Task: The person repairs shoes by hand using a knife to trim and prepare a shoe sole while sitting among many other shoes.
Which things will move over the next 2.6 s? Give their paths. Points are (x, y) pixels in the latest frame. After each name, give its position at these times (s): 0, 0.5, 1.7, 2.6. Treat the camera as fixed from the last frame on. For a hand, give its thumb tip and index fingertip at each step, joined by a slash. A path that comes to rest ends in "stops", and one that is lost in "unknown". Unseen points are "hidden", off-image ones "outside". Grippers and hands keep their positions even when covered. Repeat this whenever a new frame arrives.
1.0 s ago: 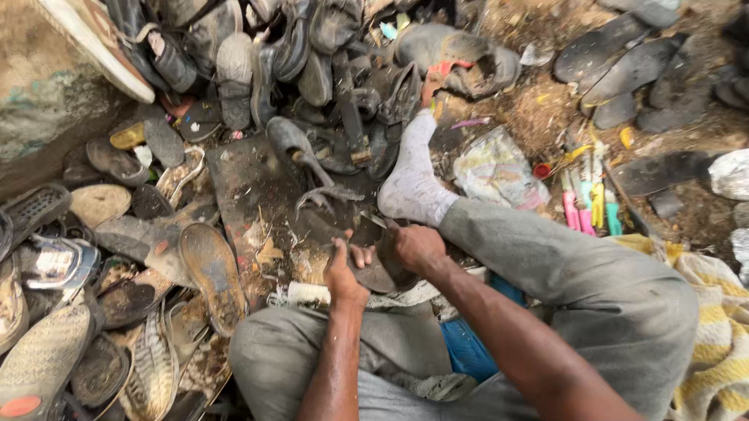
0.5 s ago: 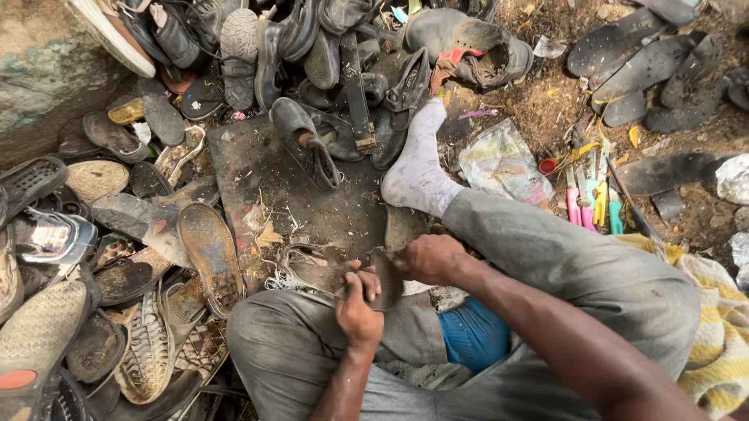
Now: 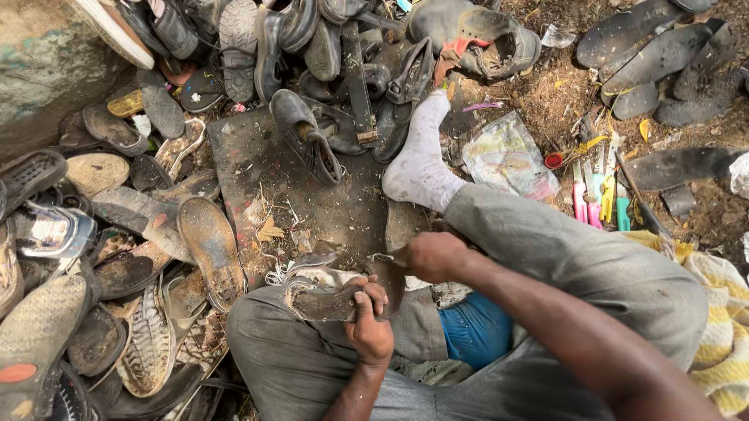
worn brown shoe sole: (349, 295) (336, 279) (273, 233) (371, 217)
yellow-handled knife: (396, 257) (434, 241) (502, 192) (441, 213)
left hand: (353, 292)/(372, 291) (311, 275)/(326, 254) (270, 286)/(252, 287) (364, 227)/(347, 229)
right hand: (422, 261)/(428, 263) (419, 261)/(420, 240) (488, 199)/(485, 187) (443, 230)/(448, 232)

